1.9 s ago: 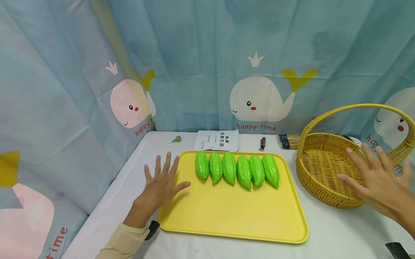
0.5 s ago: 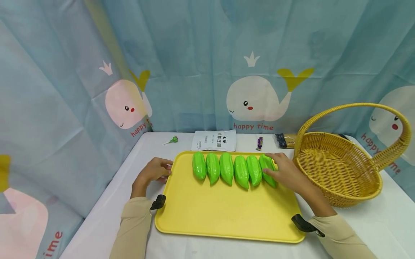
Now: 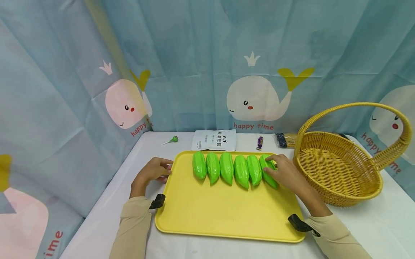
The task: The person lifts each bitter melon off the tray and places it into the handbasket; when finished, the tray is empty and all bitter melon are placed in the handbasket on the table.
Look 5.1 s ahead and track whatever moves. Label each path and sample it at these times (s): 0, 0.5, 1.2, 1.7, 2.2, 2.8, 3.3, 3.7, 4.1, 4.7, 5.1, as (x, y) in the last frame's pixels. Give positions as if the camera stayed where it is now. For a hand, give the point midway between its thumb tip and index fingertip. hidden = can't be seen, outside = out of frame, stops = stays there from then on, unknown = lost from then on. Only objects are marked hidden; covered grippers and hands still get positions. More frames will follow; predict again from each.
green bitter melon: (268, 170) (270, 172) (289, 166) (323, 161) (329, 157) (326, 154) (316, 155) (311, 157) stops
right hand: (261, 166) (264, 165) (280, 156) (316, 148) (330, 144) (325, 142) (315, 145) (310, 148) (308, 149) (320, 144) (318, 144)

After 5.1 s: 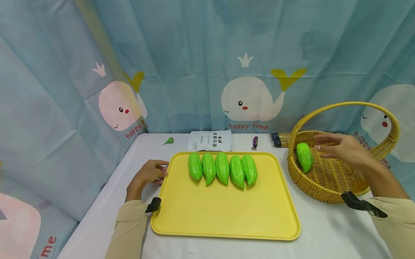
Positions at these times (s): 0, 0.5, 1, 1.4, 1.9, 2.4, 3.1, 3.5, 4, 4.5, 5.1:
green bitter melon: (250, 170) (250, 170) (250, 170) (250, 170) (249, 170) (250, 175) (253, 177) (260, 171) (292, 165) (317, 153) (324, 145)
right hand: (311, 143) (296, 151) (264, 161) (251, 166) (246, 168) (245, 167) (247, 168) (254, 160) (289, 152) (316, 141) (323, 134)

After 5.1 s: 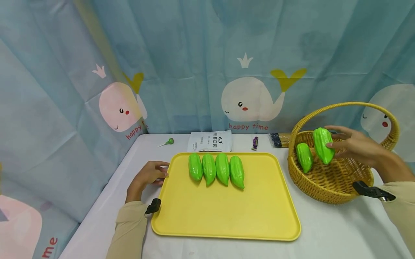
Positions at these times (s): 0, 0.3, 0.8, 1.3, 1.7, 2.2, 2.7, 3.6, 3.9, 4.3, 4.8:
green bitter melon: (324, 145) (322, 148) (322, 154) (317, 157) stops
right hand: (323, 135) (322, 138) (321, 145) (318, 150) (324, 149) (320, 144) (297, 154) (245, 165) (238, 168) (235, 170) (233, 170)

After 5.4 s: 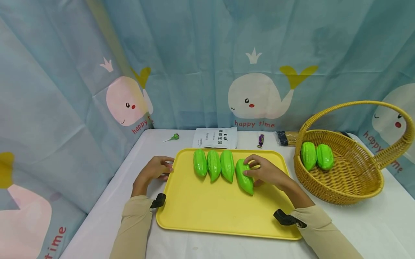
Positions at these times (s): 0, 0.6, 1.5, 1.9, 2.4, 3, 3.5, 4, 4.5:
green bitter melon: (244, 176) (244, 177) (251, 173) (274, 169) (310, 166) (334, 155) (337, 150) (338, 153) (339, 154)
right hand: (239, 169) (240, 166) (248, 161) (271, 156) (309, 152) (334, 141) (339, 138) (340, 141) (341, 144)

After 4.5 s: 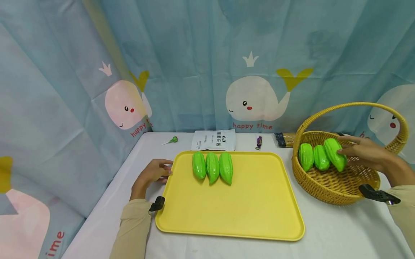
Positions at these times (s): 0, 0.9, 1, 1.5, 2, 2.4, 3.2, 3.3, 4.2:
right hand: (338, 145) (342, 146) (341, 145) (321, 148) (291, 155) (259, 162) (230, 166) (227, 165) (220, 168)

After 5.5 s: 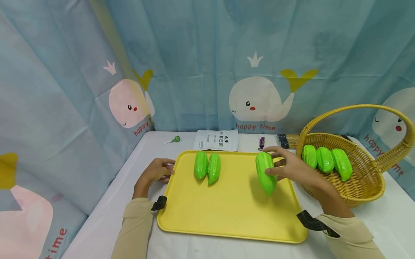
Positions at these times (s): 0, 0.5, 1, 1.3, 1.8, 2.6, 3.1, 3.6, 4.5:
green bitter melon: (266, 172) (290, 166) (320, 161) (326, 161) (325, 166) (319, 170) (319, 174) stops
right hand: (260, 161) (287, 152) (318, 146) (327, 148) (323, 156) (319, 163) (323, 157) (322, 149) (277, 156)

